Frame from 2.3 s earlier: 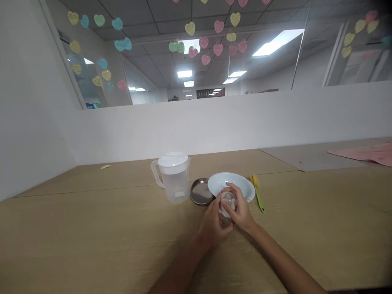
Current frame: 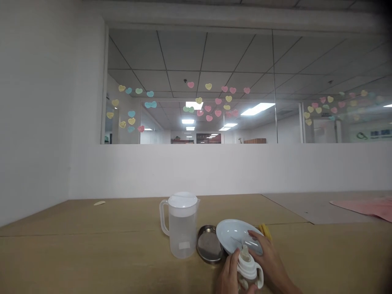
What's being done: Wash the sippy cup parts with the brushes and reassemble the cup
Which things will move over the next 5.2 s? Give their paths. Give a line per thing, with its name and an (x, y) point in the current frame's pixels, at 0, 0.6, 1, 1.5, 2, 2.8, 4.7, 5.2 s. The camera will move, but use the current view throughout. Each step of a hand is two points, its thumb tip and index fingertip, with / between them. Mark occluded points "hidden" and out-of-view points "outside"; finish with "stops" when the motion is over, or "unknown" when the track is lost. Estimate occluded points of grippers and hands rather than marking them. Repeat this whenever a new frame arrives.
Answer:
clear sippy cup body with white handles: (247, 279) (247, 275) (245, 278) (245, 275) (249, 275) (253, 272) (254, 277) (255, 278)
left hand: (253, 293)/(239, 249) (247, 288)/(239, 248) (247, 286)/(238, 248) (251, 288)/(237, 248) (249, 276)/(239, 250) (256, 280)/(242, 248) (266, 288)/(250, 255) (265, 289)/(248, 257)
right hand: (249, 245)/(249, 233) (246, 244)/(245, 234) (245, 244)/(244, 234) (243, 240)/(243, 232) (244, 246)/(241, 242) (246, 244)/(246, 244) (251, 270)/(240, 253) (255, 275)/(237, 241)

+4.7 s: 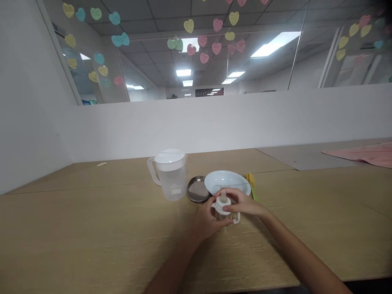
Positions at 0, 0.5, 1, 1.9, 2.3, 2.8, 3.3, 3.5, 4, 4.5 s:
clear sippy cup body with white handles: (225, 216) (225, 216) (224, 214) (222, 212) (216, 210) stops
white screw ring: (224, 203) (224, 204) (223, 204) (249, 171) (249, 173) (243, 179) (234, 184) (234, 184) (237, 182) (239, 183)
translucent silicone spout: (224, 196) (224, 197) (223, 196) (260, 169) (256, 169) (244, 179) hidden hidden hidden hidden
left hand: (234, 221)/(225, 199) (233, 222)/(224, 201) (232, 221)/(223, 199) (229, 216)/(221, 198) (223, 211)/(215, 196) (225, 211)/(216, 197) (226, 213)/(217, 197) stops
right hand: (223, 211)/(216, 199) (226, 214)/(216, 189) (221, 216)/(213, 187) (246, 176)/(241, 165) (244, 173)/(244, 172) (238, 184)/(239, 173) (229, 187)/(233, 182) (228, 185)/(233, 182) (231, 182)/(235, 181) (232, 184)/(239, 182)

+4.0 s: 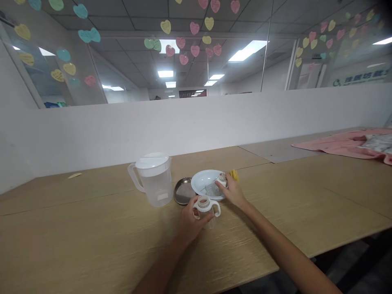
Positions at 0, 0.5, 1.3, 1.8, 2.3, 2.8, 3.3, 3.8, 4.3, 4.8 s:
white screw ring: (222, 181) (224, 182) (225, 184) (224, 187) stops
clear pitcher with white lid: (156, 179) (156, 179) (155, 177) (154, 177) (166, 172) (173, 177) (169, 180) (174, 185) (172, 180) (152, 178)
right hand: (217, 182)/(220, 180) (218, 184)/(224, 181) (226, 188)/(220, 172) (224, 188)/(221, 181) (221, 186)/(221, 181) (221, 184)/(220, 180) (204, 214)/(200, 195) (204, 208)/(202, 192) stops

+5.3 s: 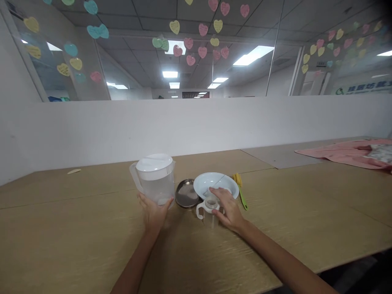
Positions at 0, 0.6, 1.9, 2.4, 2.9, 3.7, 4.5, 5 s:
thin straw with white weight: hidden hidden hidden (213, 182) (207, 175) (203, 152) (196, 161) hidden
yellow sponge brush with green handle: (241, 190) (241, 190) (241, 190) (243, 184) (245, 177) (221, 185) (228, 176) (231, 173)
left hand: (171, 196)/(140, 190) (193, 185)/(197, 177) (182, 182)/(190, 169) (213, 183)/(212, 189) (210, 180)/(209, 179) (205, 158)/(202, 157) (194, 164)/(197, 163) (192, 189)/(193, 192)
right hand: (213, 211)/(210, 193) (260, 192)/(261, 194) (239, 190)/(242, 190) unknown

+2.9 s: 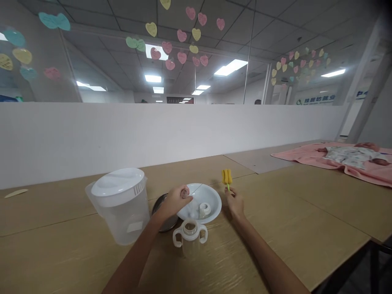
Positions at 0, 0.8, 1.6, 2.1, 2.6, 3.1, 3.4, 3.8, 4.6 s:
clear dome cap: (194, 211) (194, 211) (194, 211) (194, 211) (194, 211) (192, 209) (191, 209) (186, 191) (187, 193)
thin straw with white weight: (186, 194) (177, 171) (172, 178) hidden hidden hidden hidden (166, 226) (166, 226)
yellow sponge brush with green handle: (228, 188) (203, 203) (211, 190) (213, 186) (213, 186) (212, 186) (214, 187) (214, 186) (206, 196)
left hand: (190, 197)/(189, 197) (182, 175)/(180, 173) (171, 181)/(175, 179) (171, 209)/(172, 212) unknown
right hand: (227, 188)/(225, 189) (212, 206)/(205, 200) (218, 198)/(211, 190) (221, 195)/(216, 189) (221, 194)/(217, 190) (222, 194)/(217, 191) (222, 195)/(218, 192) (222, 196)/(217, 192) (214, 202)/(209, 196)

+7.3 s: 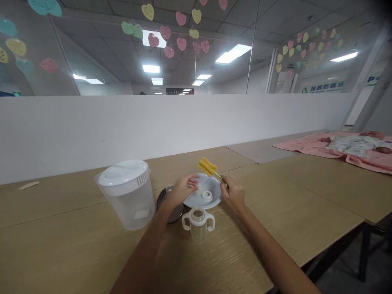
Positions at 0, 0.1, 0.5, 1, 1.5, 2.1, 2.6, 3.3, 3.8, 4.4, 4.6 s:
white screw ring: (207, 196) (207, 196) (207, 196) (207, 196) (207, 196) (207, 196) (207, 196) (207, 196) (203, 200) (197, 177) (191, 176)
translucent silicone spout: (195, 185) (186, 177) (192, 183) (181, 174) (179, 177) (178, 183) hidden hidden hidden hidden hidden
yellow sponge brush with green handle: (217, 175) (215, 175) (210, 181) (211, 178) (207, 184) (207, 182) (212, 177) (217, 177) (217, 175) (213, 180) (208, 188)
left hand: (197, 188)/(199, 179) (191, 180)/(190, 167) (189, 179)/(185, 162) (179, 174)/(181, 169) (179, 175)/(178, 163) (178, 183)/(182, 169) (167, 198)/(174, 191) (204, 197)/(207, 190) (207, 207)/(204, 204) (199, 184)/(198, 185) (192, 182)/(190, 184)
right hand: (223, 181)/(219, 178) (223, 182)/(218, 179) (218, 187)/(212, 184) (217, 186)/(213, 182) (214, 189)/(209, 183) (213, 188)/(210, 183) (217, 184)/(215, 180) (224, 180)/(221, 179) (224, 180)/(221, 179) (221, 185)/(216, 183) (217, 189)/(213, 186)

